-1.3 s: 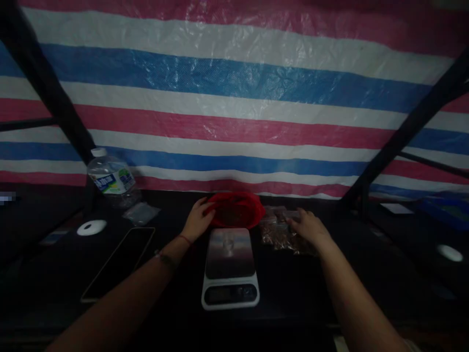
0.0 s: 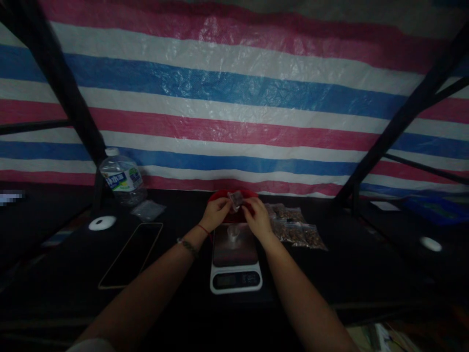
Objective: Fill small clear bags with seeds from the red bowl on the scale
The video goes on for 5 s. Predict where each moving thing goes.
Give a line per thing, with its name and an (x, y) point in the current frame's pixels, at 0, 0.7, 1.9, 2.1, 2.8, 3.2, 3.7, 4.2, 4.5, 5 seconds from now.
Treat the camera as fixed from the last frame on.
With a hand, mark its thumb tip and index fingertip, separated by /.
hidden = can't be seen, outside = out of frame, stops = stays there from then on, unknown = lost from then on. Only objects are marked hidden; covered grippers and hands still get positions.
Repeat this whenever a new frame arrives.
left hand: (232, 203)/(234, 208) (232, 216)/(234, 221) (225, 202)/(227, 207) (224, 202)/(226, 198) (225, 206)/(228, 205) (223, 205)/(225, 206) (221, 209)/(227, 206) (214, 217)/(224, 216) (217, 217)/(221, 219) (228, 212)/(228, 203)
right hand: (244, 208)/(241, 200) (237, 216)/(235, 218) (245, 208)/(243, 202) (248, 204)/(249, 201) (247, 205)/(249, 202) (247, 205)/(248, 203) (242, 194)/(238, 193) (241, 192)/(237, 190) (246, 199)/(242, 196) (247, 207)/(249, 204)

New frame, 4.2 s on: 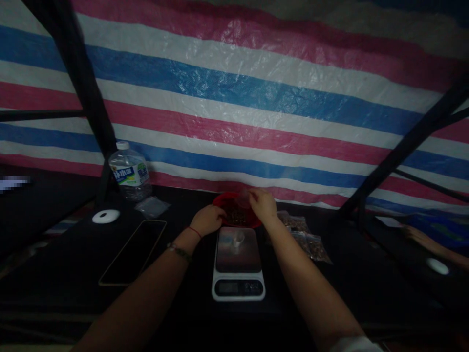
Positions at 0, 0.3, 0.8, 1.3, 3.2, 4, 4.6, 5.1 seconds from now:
small clear seed bag: (244, 199) (245, 207) (246, 208) (241, 208) (192, 235) (184, 233) stops
small clear seed bag: hidden hidden hidden hidden (277, 217) (248, 213) (238, 208) (235, 212)
left hand: (219, 219)/(229, 219) (221, 220)/(226, 221) (234, 216)/(235, 207) (231, 209)/(228, 207) (195, 227)/(202, 222) (245, 212)/(248, 205) (238, 212)/(238, 212) (240, 216)/(240, 217)
right hand: (248, 197)/(244, 193) (253, 204)/(249, 200) (254, 212)/(256, 209) (251, 213)/(252, 212) (272, 225)/(275, 226) (257, 207)/(257, 208) (243, 215)/(239, 211) (242, 218)/(236, 214)

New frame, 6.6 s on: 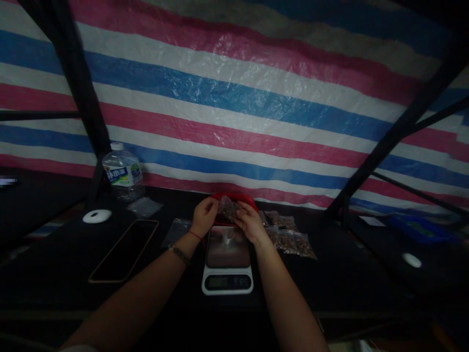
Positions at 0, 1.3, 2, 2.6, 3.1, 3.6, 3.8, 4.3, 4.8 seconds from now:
small clear seed bag: (228, 208) (224, 207) (222, 204) (230, 210) (221, 200) (189, 232) (194, 233) (189, 234) (183, 235)
left hand: (216, 202)/(218, 207) (211, 210)/(216, 204) (214, 208)/(215, 197) (218, 205)/(214, 195) (205, 188)/(208, 183) (183, 219)/(192, 209) (193, 223)/(195, 214) (195, 236)/(195, 221) (198, 229)/(202, 214)
right hand: (238, 212)/(239, 203) (238, 199)/(234, 196) (237, 197)/(231, 194) (239, 210)/(240, 206) (245, 209)/(246, 204) (248, 209)/(246, 205) (249, 209)/(245, 205) (251, 209)/(246, 205) (269, 236)/(273, 231)

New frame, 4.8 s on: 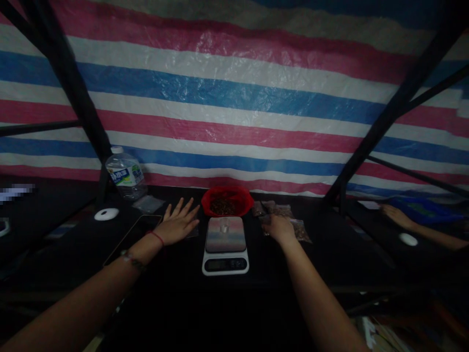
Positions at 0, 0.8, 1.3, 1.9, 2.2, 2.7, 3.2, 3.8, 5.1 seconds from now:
small clear seed bag: (267, 225) (222, 200) (221, 203) (221, 201) (223, 205) (222, 202) (228, 199) stops
left hand: (197, 220)/(200, 207) (221, 197)/(222, 199) (224, 203)/(225, 204) (225, 206)/(225, 208) (221, 207)/(221, 210) (216, 200)/(218, 203) (220, 198)/(218, 193) (215, 199)/(220, 192) (220, 207)/(221, 192)
right hand: (265, 224)/(269, 219) (232, 201)/(227, 192) (224, 210)/(221, 202) (229, 206)/(226, 208) (230, 205)/(229, 209) (235, 200)/(234, 193) (237, 200)/(238, 196) (241, 199)/(241, 196) (236, 195)/(233, 195)

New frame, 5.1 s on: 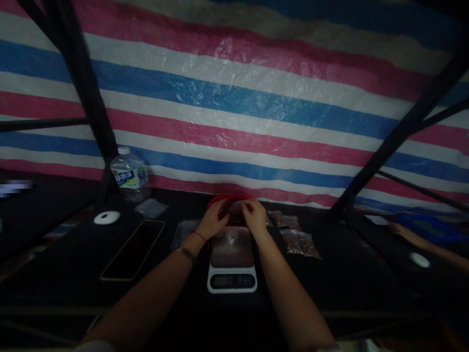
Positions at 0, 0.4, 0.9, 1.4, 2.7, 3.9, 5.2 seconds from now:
small clear seed bag: (236, 209) (237, 203) (188, 235) (192, 230) (191, 234) stops
small clear seed bag: hidden hidden (264, 218) (271, 202) (237, 255) (243, 199) (240, 198)
left hand: (227, 216)/(229, 199) (227, 202)/(224, 199) (191, 221)/(195, 218) (198, 240)/(201, 224) (240, 265)/(234, 276) (228, 194)/(228, 201) (127, 208)/(124, 205)
right hand: (245, 204)/(242, 204) (248, 205)/(248, 205) (259, 223)/(263, 215) (272, 200)/(269, 200) (228, 277)/(237, 268) (252, 204)/(252, 202) (245, 200)/(240, 199)

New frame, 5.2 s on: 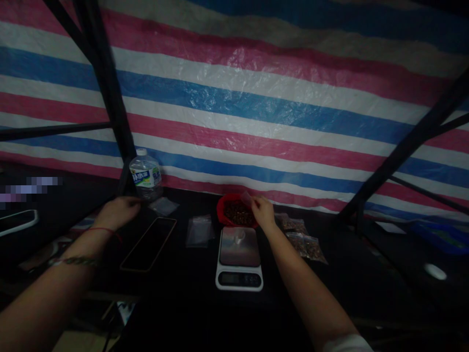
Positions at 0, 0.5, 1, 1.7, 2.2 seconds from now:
small clear seed bag: (247, 199) (260, 201) (227, 213) (197, 231) (197, 231)
white earbud case: hidden hidden (121, 217) (169, 297) (186, 307)
right hand: (252, 201)/(247, 200) (268, 206)/(270, 206) (237, 229)/(235, 227) (170, 311)/(173, 278) (178, 332)/(186, 288)

